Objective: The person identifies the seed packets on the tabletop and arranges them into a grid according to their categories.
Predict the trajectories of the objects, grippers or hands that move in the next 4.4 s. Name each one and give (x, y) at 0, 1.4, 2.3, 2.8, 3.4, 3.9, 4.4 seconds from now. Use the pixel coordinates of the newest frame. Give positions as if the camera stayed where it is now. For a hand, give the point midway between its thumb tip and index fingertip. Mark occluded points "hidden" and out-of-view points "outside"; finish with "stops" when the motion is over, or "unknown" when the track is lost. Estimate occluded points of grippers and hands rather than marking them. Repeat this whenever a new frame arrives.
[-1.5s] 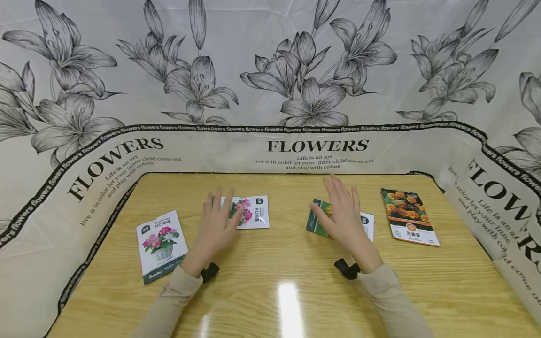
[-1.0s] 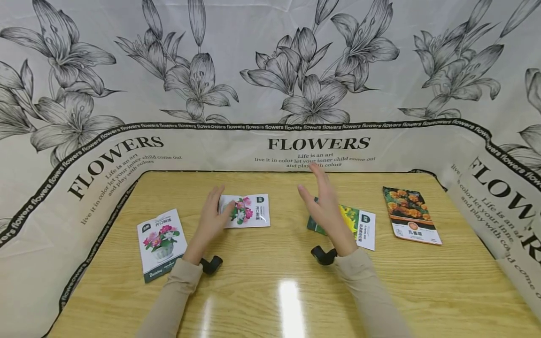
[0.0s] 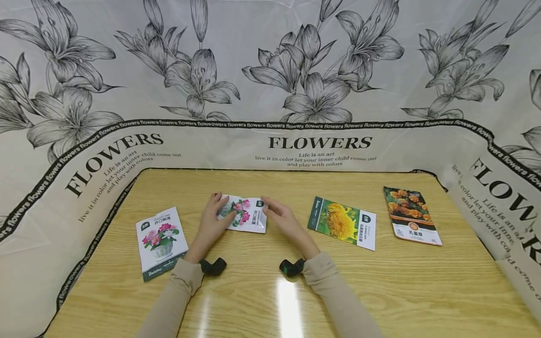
pink flower seed packet: (242, 213) (240, 212) (247, 210) (247, 210) (250, 210) stops
left hand: (241, 204) (246, 208) (246, 211) (246, 210) (249, 212) (253, 213) (253, 214)
right hand: (272, 202) (268, 209) (274, 207) (267, 215) (270, 210) (273, 206) (281, 210)

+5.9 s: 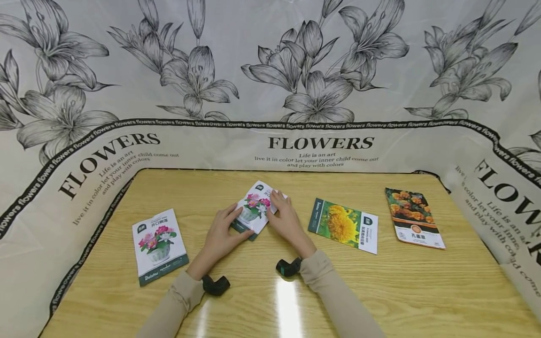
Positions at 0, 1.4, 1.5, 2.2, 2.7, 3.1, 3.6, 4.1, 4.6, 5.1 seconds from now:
pink flower seed packet: (256, 209) (257, 210) (257, 209) (259, 205) (261, 201) stops
left hand: (256, 219) (257, 221) (258, 221) (259, 217) (264, 206) (265, 207) (270, 207) unknown

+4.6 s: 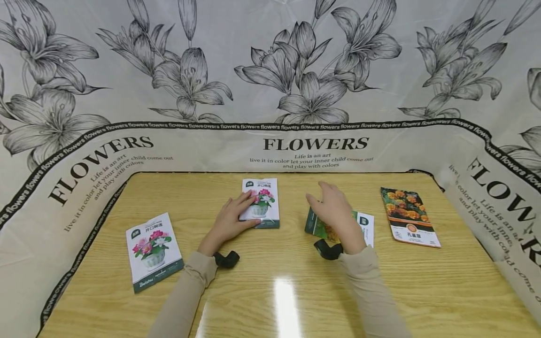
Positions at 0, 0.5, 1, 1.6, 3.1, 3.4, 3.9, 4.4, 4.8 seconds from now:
yellow flower seed packet: (340, 225) (340, 225) (341, 223) (337, 217) (324, 209) (325, 209) (325, 209) (319, 206) (315, 205)
right hand: (321, 187) (329, 219) (327, 223) (322, 217) (322, 196) (326, 198) (321, 202) (314, 201) (310, 203)

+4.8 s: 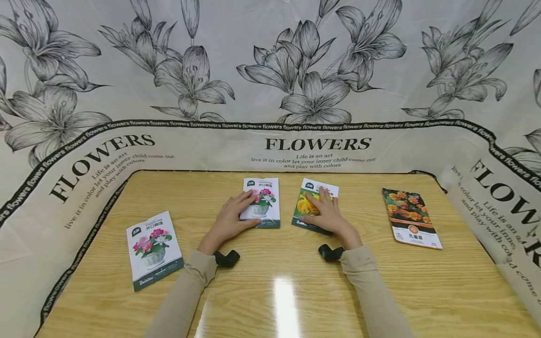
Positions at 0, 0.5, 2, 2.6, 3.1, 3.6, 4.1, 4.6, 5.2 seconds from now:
right hand: (311, 203) (309, 205) (313, 207) (311, 207) (309, 206) (308, 206) (315, 199) (366, 187) (414, 205)

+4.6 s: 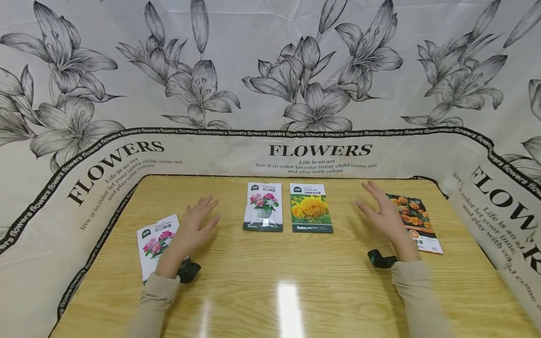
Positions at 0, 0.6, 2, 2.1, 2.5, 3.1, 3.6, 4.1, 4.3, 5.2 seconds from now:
pink flower seed packet: (162, 250) (164, 251) (171, 259) (173, 260) (179, 263) (186, 267) (193, 270) (200, 272) (201, 273) (210, 276)
left hand: (227, 209) (190, 240) (195, 263) (197, 265) (205, 268) (212, 272) (218, 275) (224, 277) (221, 273) (230, 278)
right hand: (367, 192) (414, 209) unknown

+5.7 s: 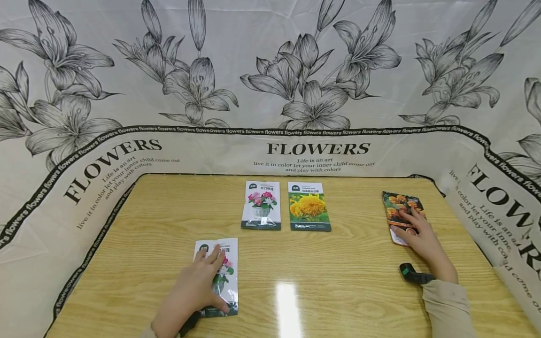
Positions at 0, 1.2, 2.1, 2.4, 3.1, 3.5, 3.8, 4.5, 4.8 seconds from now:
pink flower seed packet: (215, 277) (233, 280) (251, 280) (256, 279) stops
orange marigold seed packet: (410, 221) (410, 221) (410, 221) (410, 221) (410, 221) (406, 222) (403, 224) (393, 232) (390, 234)
left hand: (236, 280) (254, 283) (272, 284) (277, 283) (279, 282) stops
right hand: (403, 218) (403, 218) (403, 218) (402, 218) (403, 218) (400, 219) (396, 220) (384, 231) (380, 234)

